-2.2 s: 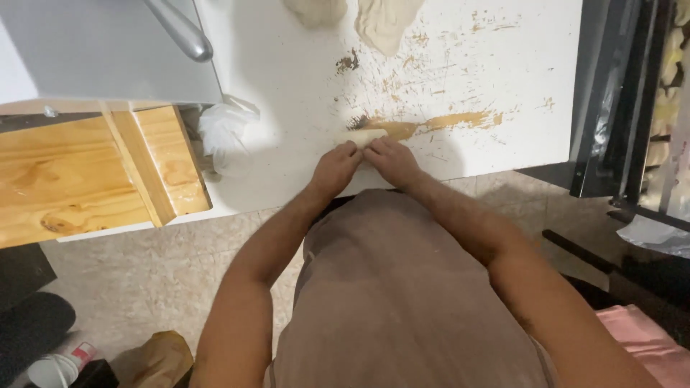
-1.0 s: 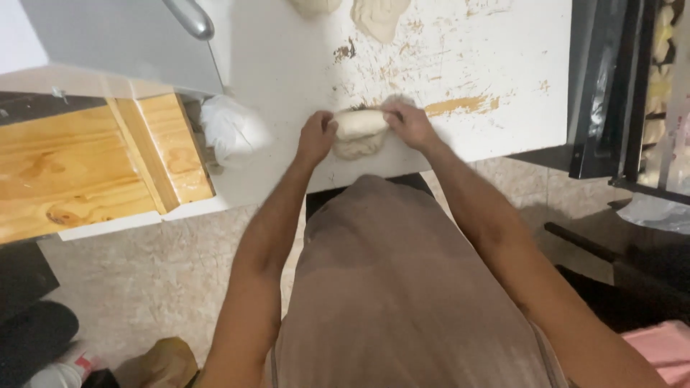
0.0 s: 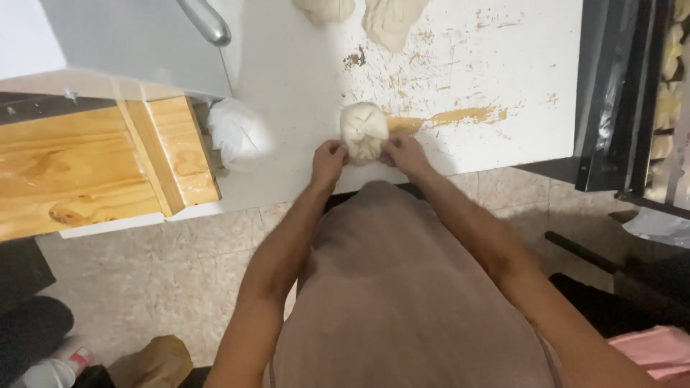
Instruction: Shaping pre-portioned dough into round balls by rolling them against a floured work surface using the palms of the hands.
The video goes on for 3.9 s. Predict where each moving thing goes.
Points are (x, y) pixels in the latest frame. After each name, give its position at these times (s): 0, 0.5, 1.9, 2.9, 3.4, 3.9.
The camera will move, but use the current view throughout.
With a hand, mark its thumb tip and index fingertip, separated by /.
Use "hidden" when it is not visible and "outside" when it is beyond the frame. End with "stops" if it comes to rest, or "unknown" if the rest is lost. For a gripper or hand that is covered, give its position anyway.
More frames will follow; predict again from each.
pale dough portion: (364, 133) (362, 130) (363, 107) (365, 122) (366, 125) (364, 116)
left hand: (345, 147)/(343, 144) (340, 153)/(344, 145) (361, 127)/(358, 114) (358, 126)/(355, 122) (358, 114)/(358, 110) (353, 102)/(354, 102)
right hand: (382, 145)/(379, 149) (384, 146)/(391, 151) (364, 128)/(370, 111) (372, 119)/(365, 106) (367, 110)/(369, 114) (361, 103)/(363, 100)

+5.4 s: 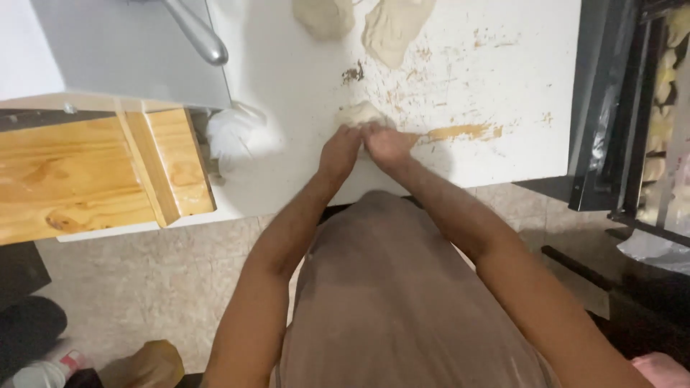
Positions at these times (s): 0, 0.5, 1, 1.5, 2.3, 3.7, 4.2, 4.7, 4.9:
pale dough portion: (363, 117) (367, 133) (363, 133) (369, 136) (370, 130) (365, 122) (365, 126) (367, 120) (366, 138)
left hand: (365, 141)/(362, 136) (363, 156)/(361, 149) (365, 154)/(364, 149) (367, 157)/(364, 149) (365, 147)/(362, 145) (355, 124)/(344, 107) (362, 139)/(359, 136) (366, 139)/(363, 135) (356, 135)/(351, 124)
right hand: (365, 139)/(370, 137) (372, 154)/(377, 151) (369, 154)/(369, 150) (372, 152)/(374, 151) (370, 140)/(377, 143) (371, 127)/(376, 97) (368, 145)/(370, 139) (370, 139)/(369, 138) (374, 129)/(368, 116)

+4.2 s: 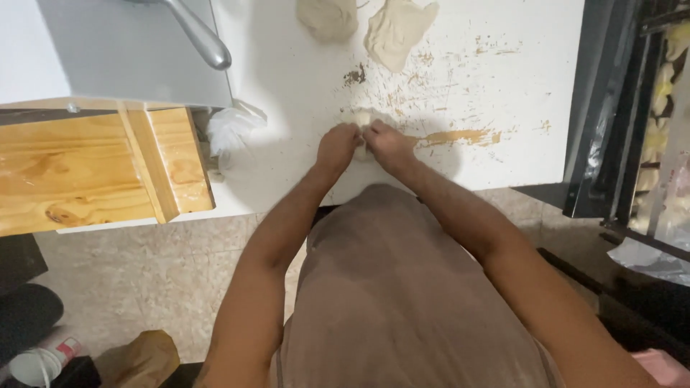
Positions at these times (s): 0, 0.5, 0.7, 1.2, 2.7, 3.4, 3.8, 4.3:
pale dough portion: (364, 126) (367, 120) (366, 139) (364, 135) (368, 159) (373, 152) (371, 152) (365, 152)
left hand: (362, 139)/(359, 136) (365, 139)/(362, 135) (355, 135)/(351, 124) (341, 117)/(328, 110) (329, 160)/(329, 160) (332, 136)/(339, 152) (328, 136)/(343, 150) (344, 135)/(355, 153)
right hand: (367, 145)/(369, 139) (369, 139)/(369, 138) (374, 131)/(368, 117) (393, 106)/(387, 102) (415, 106)/(392, 113) (433, 111)/(402, 113) (413, 126)/(381, 125) (415, 101)/(376, 102)

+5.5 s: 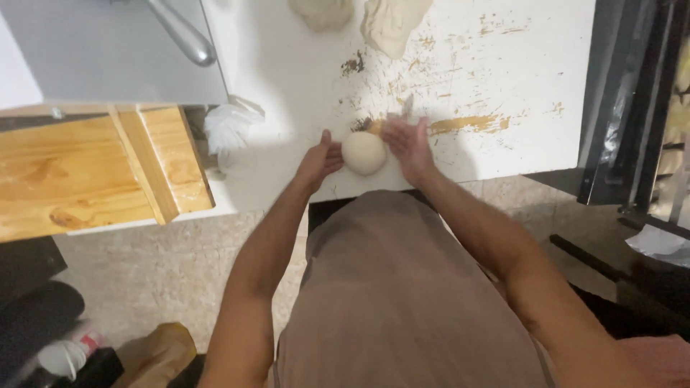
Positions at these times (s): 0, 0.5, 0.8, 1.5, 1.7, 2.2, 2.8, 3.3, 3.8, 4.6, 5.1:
pale dough portion: (363, 153) (372, 155) (371, 156) (375, 152) (379, 149) (376, 148) (377, 142) (380, 138) (381, 134) stops
left hand: (325, 130)/(342, 147) (348, 138)/(366, 162) (347, 127)/(368, 146) (349, 128)/(370, 148) (338, 128)/(358, 145) (351, 136)/(366, 158) (356, 122)/(364, 135) (341, 129)/(351, 143) (358, 109)/(375, 123) (345, 112)/(364, 134) (350, 103)/(363, 121)
right hand: (429, 116)/(388, 117) (423, 108)/(382, 111) (419, 113)/(374, 115) (425, 108)/(382, 110) (417, 125)/(388, 129) (428, 99)/(387, 101) (416, 117)/(382, 117) (445, 113)/(411, 109) (426, 100)/(387, 101) (452, 84)/(410, 80) (419, 101)/(381, 101)

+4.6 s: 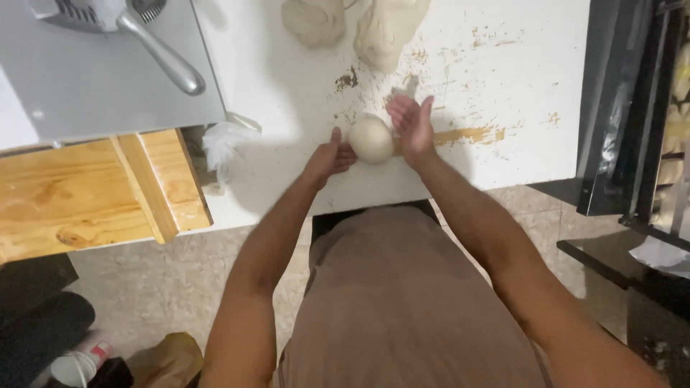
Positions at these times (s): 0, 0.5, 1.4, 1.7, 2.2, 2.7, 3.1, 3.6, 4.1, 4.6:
pale dough portion: (371, 140) (368, 143) (370, 141) (370, 139) (390, 147) (495, 12) outside outside outside hidden
pale dough portion: (388, 32) (388, 32) (388, 32) (388, 32) (388, 32) (388, 32) (388, 32) (373, 43) (359, 141) (382, 157)
left hand: (334, 126)/(354, 147) (338, 118)/(353, 134) (318, 116)/(342, 135) (323, 117)/(345, 135) (388, 142)/(382, 148) (345, 138)/(347, 142) (340, 149)/(348, 155) (338, 151)/(345, 153) (320, 138)/(346, 142) (349, 158)/(352, 158)
right hand: (436, 97)/(397, 93) (404, 115)/(368, 115) (423, 105)/(383, 104) (432, 104)/(397, 99) (425, 114)/(396, 120) outside outside (360, 32)/(371, 28) (354, 129)/(351, 124) (407, 156)/(404, 150)

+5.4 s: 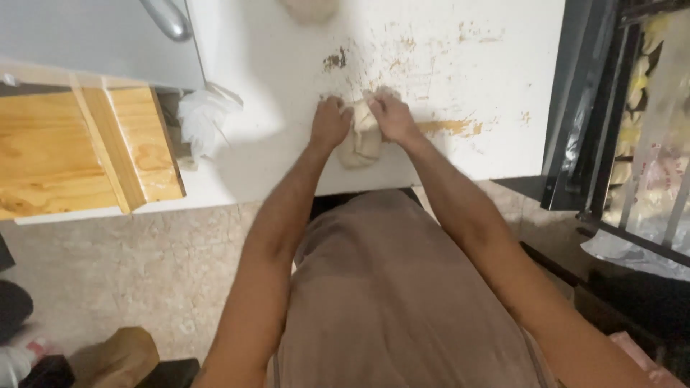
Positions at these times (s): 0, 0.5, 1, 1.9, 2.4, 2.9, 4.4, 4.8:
pale dough portion: (361, 135) (360, 130) (361, 131) (359, 128) (356, 128) (358, 113) (361, 118) (361, 126)
left hand: (351, 110)/(340, 103) (359, 149)/(358, 145) (360, 120)/(359, 115) (357, 142)/(356, 136) (338, 140)/(341, 132) (359, 136)/(356, 136) (354, 111)/(348, 98) (359, 145)/(357, 140)
right hand: (366, 99)/(371, 100) (363, 150)/(367, 148) (363, 117)/(364, 117) (368, 142)/(369, 136) (384, 135)/(378, 131) (359, 132)/(366, 136) (365, 113)/(365, 102) (365, 142)/(371, 143)

